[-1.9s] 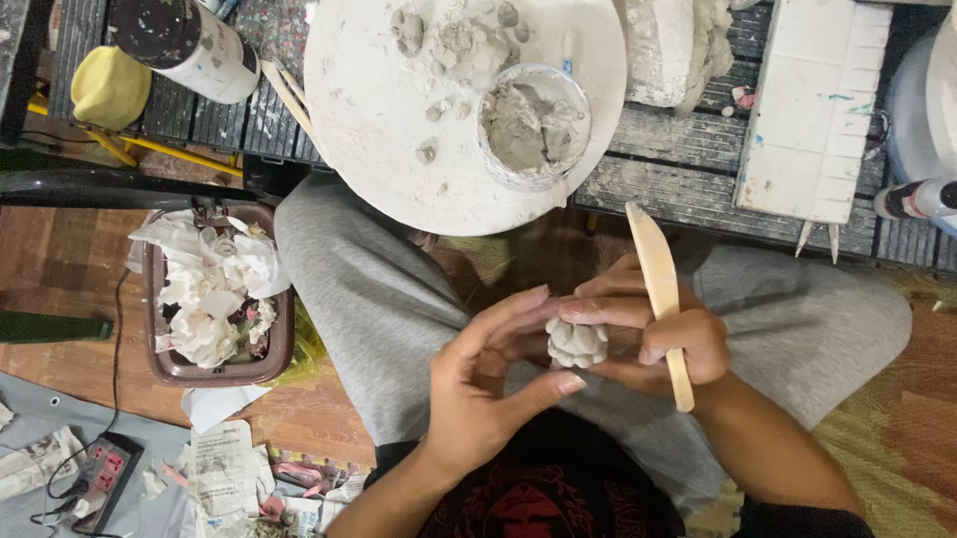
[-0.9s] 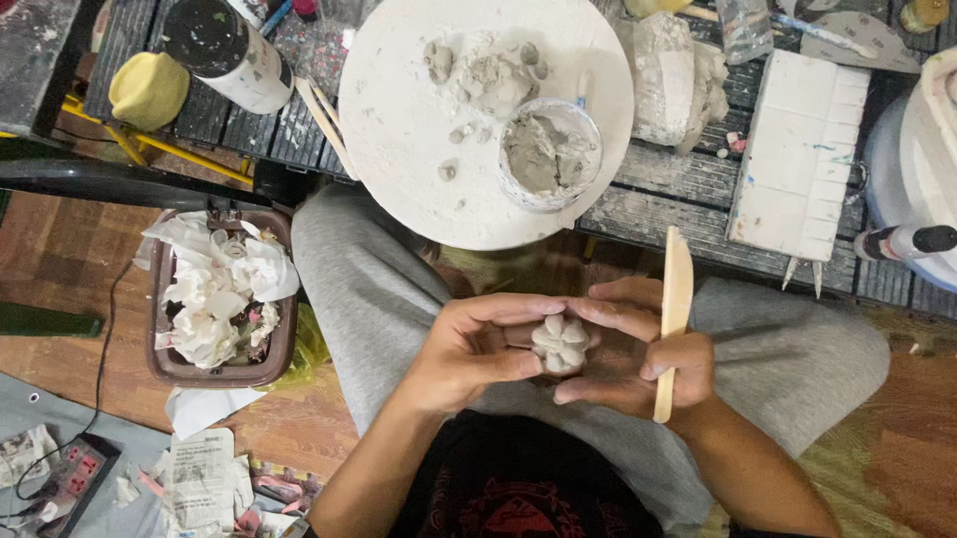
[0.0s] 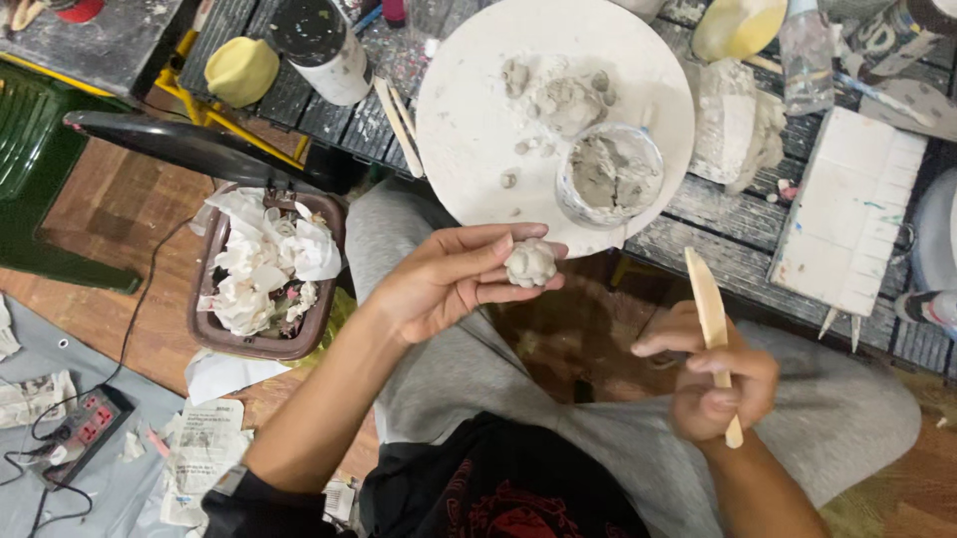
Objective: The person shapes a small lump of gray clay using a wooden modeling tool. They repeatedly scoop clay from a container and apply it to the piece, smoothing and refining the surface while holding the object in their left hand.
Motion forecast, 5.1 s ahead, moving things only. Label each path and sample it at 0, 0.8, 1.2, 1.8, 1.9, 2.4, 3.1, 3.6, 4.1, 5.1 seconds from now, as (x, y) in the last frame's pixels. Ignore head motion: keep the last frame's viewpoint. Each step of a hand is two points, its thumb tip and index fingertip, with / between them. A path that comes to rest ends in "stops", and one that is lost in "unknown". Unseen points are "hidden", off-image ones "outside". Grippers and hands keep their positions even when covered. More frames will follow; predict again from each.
small lobed gray clay sculpture: (529, 265) (468, 199) (466, 181) (472, 192) (474, 198) (488, 215) (494, 222) stops
knife-shaped wooden modeling tool: (716, 344) (727, 320) (750, 236) (727, 305) (714, 308) (708, 223) (718, 227) (722, 224) (732, 215) (717, 224)
left hand: (501, 236)/(542, 229) (444, 180)/(473, 169) (438, 183)/(465, 139) (457, 212)/(466, 166) (467, 218)/(473, 171) (475, 226)/(486, 190) (482, 233)/(495, 195) (485, 236)/(497, 202) (481, 231)/(496, 199) (483, 238)/(496, 202)
right hand: (724, 400)/(702, 353) (728, 327)/(736, 301) (729, 208)/(719, 197) (701, 285)/(700, 260) (695, 319)/(685, 290) (693, 191)/(689, 191) (705, 191)/(699, 198) (710, 187)/(701, 197) (740, 188)/(726, 198) (710, 203)/(704, 204)

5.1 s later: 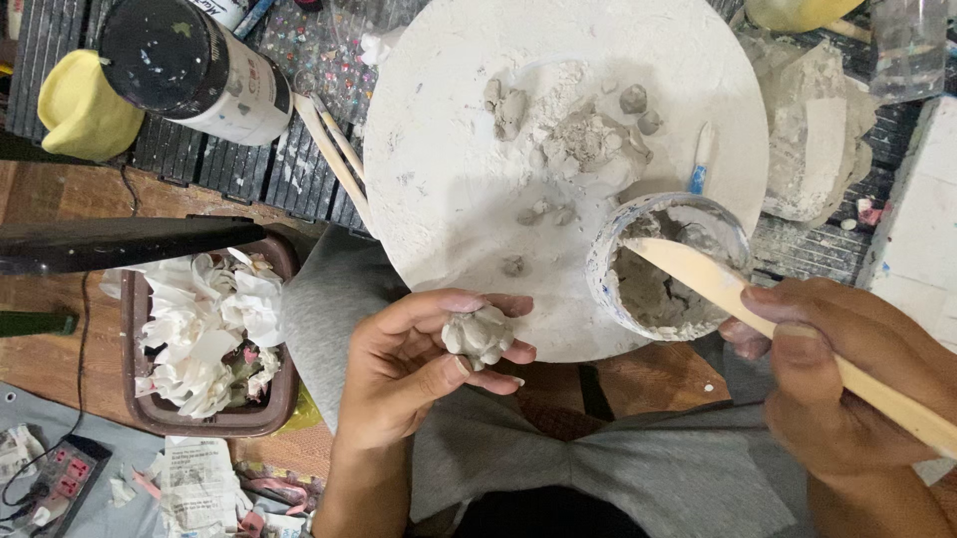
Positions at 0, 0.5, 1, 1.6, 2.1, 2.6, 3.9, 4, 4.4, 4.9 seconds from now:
small lobed gray clay sculpture: (478, 335) (479, 334) (504, 348) (504, 347) (505, 343) (507, 345) (539, 417) (537, 423) (546, 439) (552, 441)
knife-shaped wooden modeling tool: (797, 338) (795, 334) (707, 444) (692, 451) (822, 348) (809, 340) (738, 437) (740, 441) (736, 451) (754, 454)
left hand: (462, 356)/(476, 294) (465, 354)/(478, 291) (492, 370)/(508, 311) (491, 367)/(508, 306) (493, 365)/(509, 304) (494, 367)/(513, 310) (520, 454)/(538, 388) (519, 462)/(539, 389) (527, 478)/(550, 404) (532, 474)/(555, 406)
right hand: (791, 315)/(772, 289) (786, 306)/(771, 277) (707, 473)/(689, 437) (673, 479)/(679, 445) (815, 326)/(807, 301) (801, 308)/(791, 295) (759, 432)/(732, 414) (756, 435)/(734, 413) (754, 447)/(736, 423) (777, 449)/(754, 425)

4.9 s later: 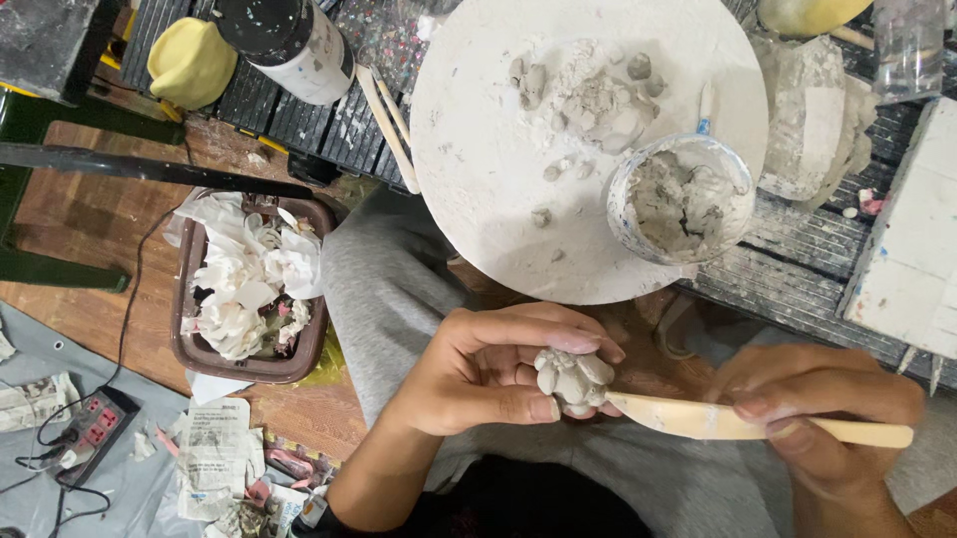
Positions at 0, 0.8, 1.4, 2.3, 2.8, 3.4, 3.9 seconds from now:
small lobed gray clay sculpture: (574, 380) (510, 282) (532, 303) (564, 381) (567, 387) (562, 392) (568, 372)
knife-shaped wooden modeling tool: (760, 424) (666, 345) (688, 381) (741, 442) (729, 456) (757, 457) (723, 489)
left hand: (554, 410)/(579, 348) (500, 307)/(506, 252) (528, 323)/(536, 273) (549, 424)/(566, 336) (551, 427)/(570, 341) (530, 424)/(568, 342) (577, 419)/(563, 337)
right hand: (781, 417)/(760, 400) (666, 359)/(661, 337) (691, 391)/(690, 362) (802, 461)/(745, 413) (786, 480)/(725, 429) (784, 465)/(759, 426) (706, 493)/(711, 468)

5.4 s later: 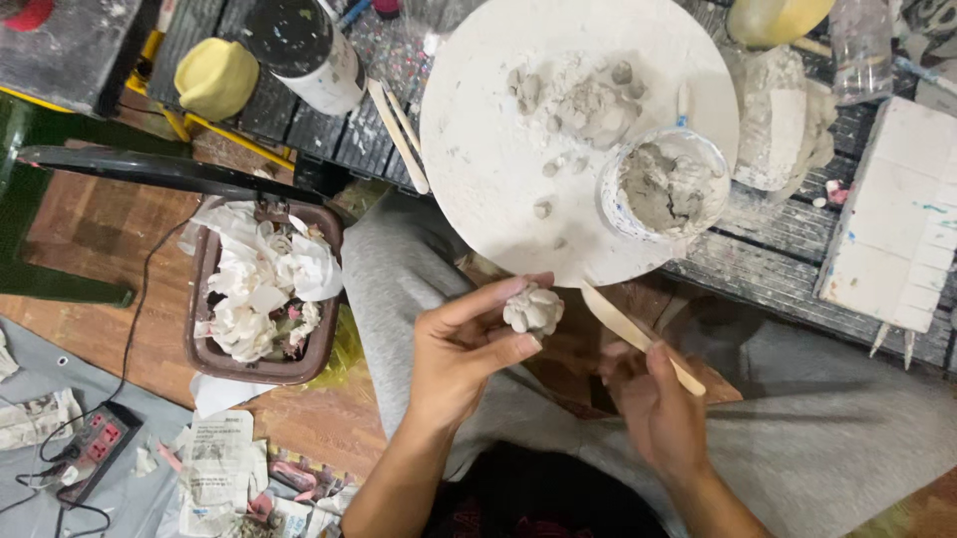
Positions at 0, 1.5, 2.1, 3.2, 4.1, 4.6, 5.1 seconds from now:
small lobed gray clay sculpture: (534, 311) outside outside outside stops
knife-shaped wooden modeling tool: (643, 339) outside outside outside outside outside outside
left hand: (530, 344)/(522, 283) outside outside outside outside outside outside
right hand: (661, 346)/(619, 345) outside outside outside outside outside outside

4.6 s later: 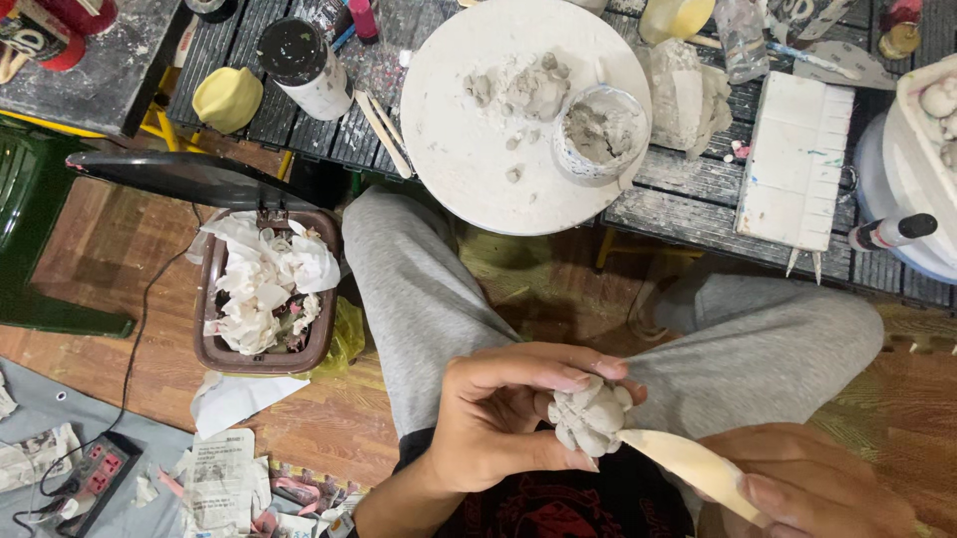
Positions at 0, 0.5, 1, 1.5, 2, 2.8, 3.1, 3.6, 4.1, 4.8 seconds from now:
knife-shaped wooden modeling tool: (733, 489) (729, 493) (730, 501) (730, 501) (738, 499) (736, 489) (730, 489) (728, 489) (753, 505) (721, 495)
left hand: (580, 463)/(581, 381) (581, 466)/(587, 380) (580, 468)/(585, 382) (581, 466)/(585, 382) (579, 467)/(586, 380) (579, 466)/(588, 378) (582, 466)/(590, 381) (576, 459)/(587, 372) (559, 439)/(592, 365) (556, 433)/(591, 358)
right hand: (741, 508)/(750, 464) (732, 519)/(740, 462) (744, 523)/(739, 477) (742, 528)/(736, 474) (759, 530)/(749, 475) (742, 506)/(749, 462) (730, 504)/(743, 466) (736, 512)/(745, 463) (768, 528)/(762, 474) (727, 533)/(729, 475)

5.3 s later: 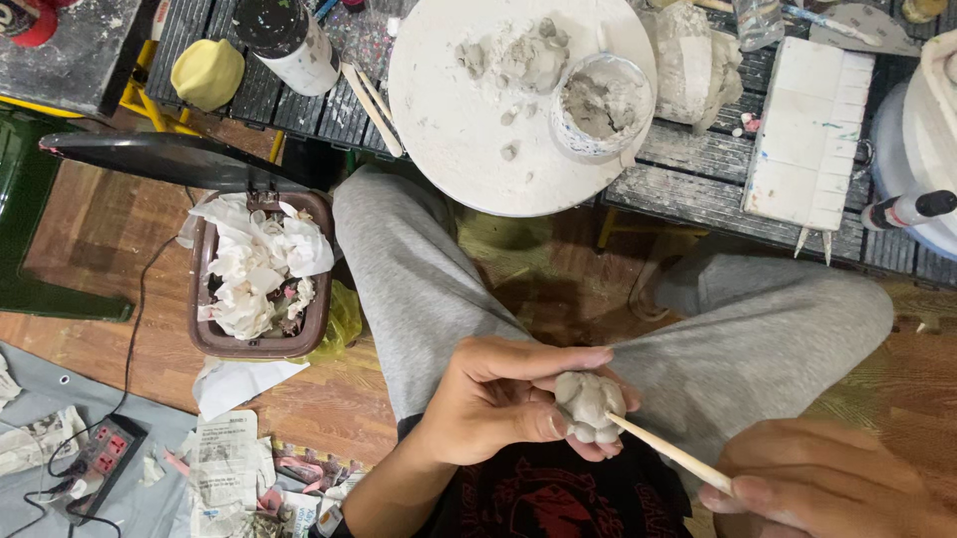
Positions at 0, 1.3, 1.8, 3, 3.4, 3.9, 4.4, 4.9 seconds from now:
small lobed gray clay sculpture: (591, 407) (586, 410) (584, 410) (589, 403) (587, 401) (587, 400) (586, 386) (580, 372)
knife-shaped wooden modeling tool: (727, 484) (696, 501) (695, 501) (744, 495) (735, 494) (741, 490) (684, 490) (679, 480)
left hand: (559, 420)/(599, 347) (562, 441)/(591, 368) (560, 439)/(594, 363) (573, 453)/(582, 383) (568, 453)/(581, 379) (570, 453)/(580, 380) (578, 446)/(572, 377) (571, 429)/(571, 356)
right hand: (737, 505)/(728, 464) (691, 511)/(685, 501) (689, 515)/(684, 496) (718, 512)/(737, 456) (719, 515)/(729, 460) (735, 501)/(721, 455) (689, 515)/(697, 462) (679, 507)/(659, 471)

